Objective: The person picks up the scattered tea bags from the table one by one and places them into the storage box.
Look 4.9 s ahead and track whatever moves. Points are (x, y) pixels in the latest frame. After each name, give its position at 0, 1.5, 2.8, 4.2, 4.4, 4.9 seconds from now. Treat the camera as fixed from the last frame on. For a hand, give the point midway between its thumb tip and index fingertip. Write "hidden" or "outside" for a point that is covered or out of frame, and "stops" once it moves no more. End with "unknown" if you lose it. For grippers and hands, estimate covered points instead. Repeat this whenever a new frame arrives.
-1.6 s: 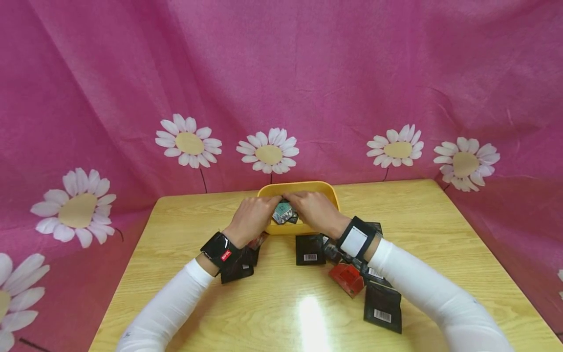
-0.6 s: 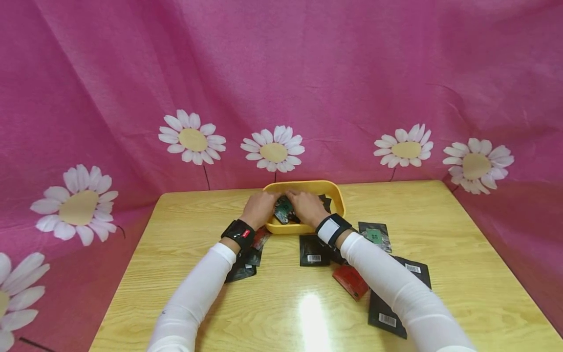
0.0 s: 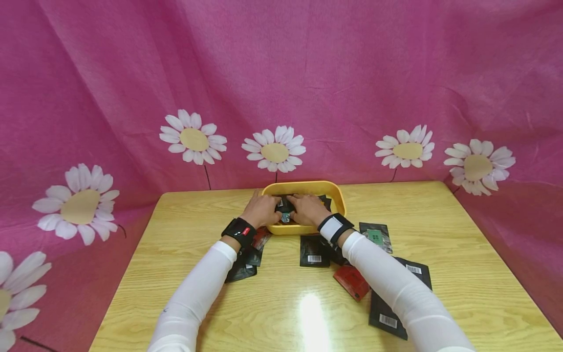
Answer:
black tea bag: (241, 271) (236, 266) (238, 269) (292, 196) (301, 188) (312, 193)
left hand: (284, 206) (240, 261) (239, 271) (291, 197) (301, 188) (312, 193)
right hand: (291, 203) (246, 257) (245, 264) (301, 196) (309, 191) (319, 193)

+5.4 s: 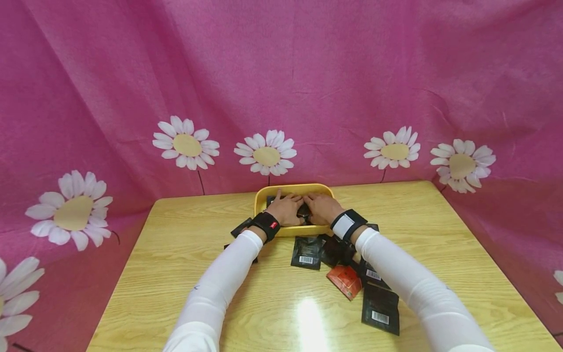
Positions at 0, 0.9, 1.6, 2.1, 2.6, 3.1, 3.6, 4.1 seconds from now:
black tea bag with green print: (242, 257) (242, 257) (242, 257) (238, 256) (239, 259) (234, 253) (245, 237) (271, 207)
left hand: (308, 207) (283, 212) (236, 245) (244, 256) (242, 258) (237, 253) (248, 234) (271, 209)
right hand: (308, 204) (284, 207) (242, 249) (246, 254) (247, 257) (247, 251) (255, 232) (283, 206)

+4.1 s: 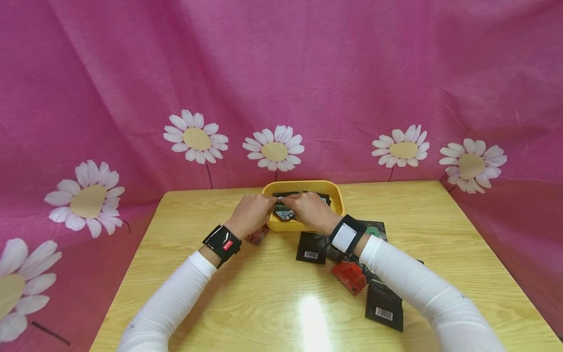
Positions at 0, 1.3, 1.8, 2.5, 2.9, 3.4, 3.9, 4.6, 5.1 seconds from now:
black tea bag with red label: (257, 235) (257, 235) (257, 235) (257, 235) (242, 227) (244, 234) (249, 243) (286, 207) (311, 191)
left hand: (278, 204) (286, 199) (282, 199) (250, 220) (253, 232) (257, 234) (252, 247) (280, 213) (311, 189)
right hand: (289, 202) (288, 200) (285, 198) (252, 235) (252, 241) (255, 238) (262, 247) (292, 209) (318, 190)

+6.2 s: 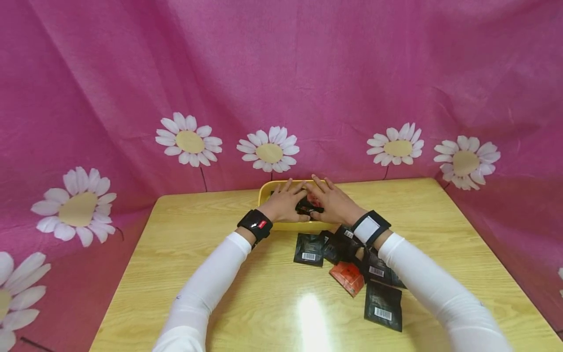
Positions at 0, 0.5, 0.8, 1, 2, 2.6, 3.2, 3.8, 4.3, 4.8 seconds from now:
black tea bag with barcode: (309, 249) (309, 249) (309, 249) (308, 249) (307, 246) (293, 199) (282, 185) (279, 200) (283, 198) (283, 198)
left hand: (312, 202) (306, 235) (304, 251) (308, 255) (299, 247) (290, 207) (283, 188) (285, 199) (291, 199) (322, 241)
right hand: (310, 198) (317, 229) (315, 248) (313, 254) (313, 244) (305, 203) (288, 187) (285, 199) (295, 197) (323, 235)

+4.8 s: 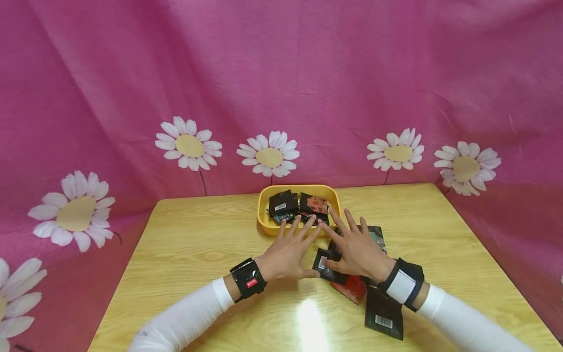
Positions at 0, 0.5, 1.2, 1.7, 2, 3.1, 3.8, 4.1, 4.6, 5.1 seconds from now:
black tea bag with barcode: (330, 266) (332, 267) (327, 265) (327, 249) (321, 213) (308, 206) (314, 204) stops
left hand: (322, 246) (330, 263) (323, 265) (318, 248) (317, 215) (312, 205) (329, 218) (344, 264) (343, 283) (343, 283)
right hand: (323, 240) (329, 261) (333, 267) (332, 248) (330, 216) (315, 202) (333, 221) (349, 254) (346, 280) (349, 286)

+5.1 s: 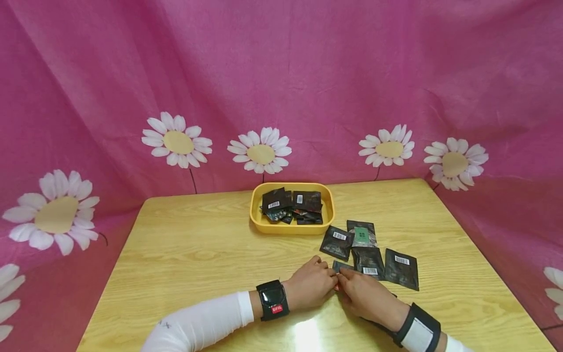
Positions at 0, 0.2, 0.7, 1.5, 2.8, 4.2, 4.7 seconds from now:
bright red tea bag: (339, 277) (339, 278) (335, 262) (317, 194) (302, 204) (308, 201) (308, 201)
left hand: (336, 280) (331, 278) (325, 261) (313, 192) (305, 202) (382, 313) (379, 315)
right hand: (342, 283) (341, 282) (336, 259) (322, 192) (305, 201) (382, 310) (381, 309)

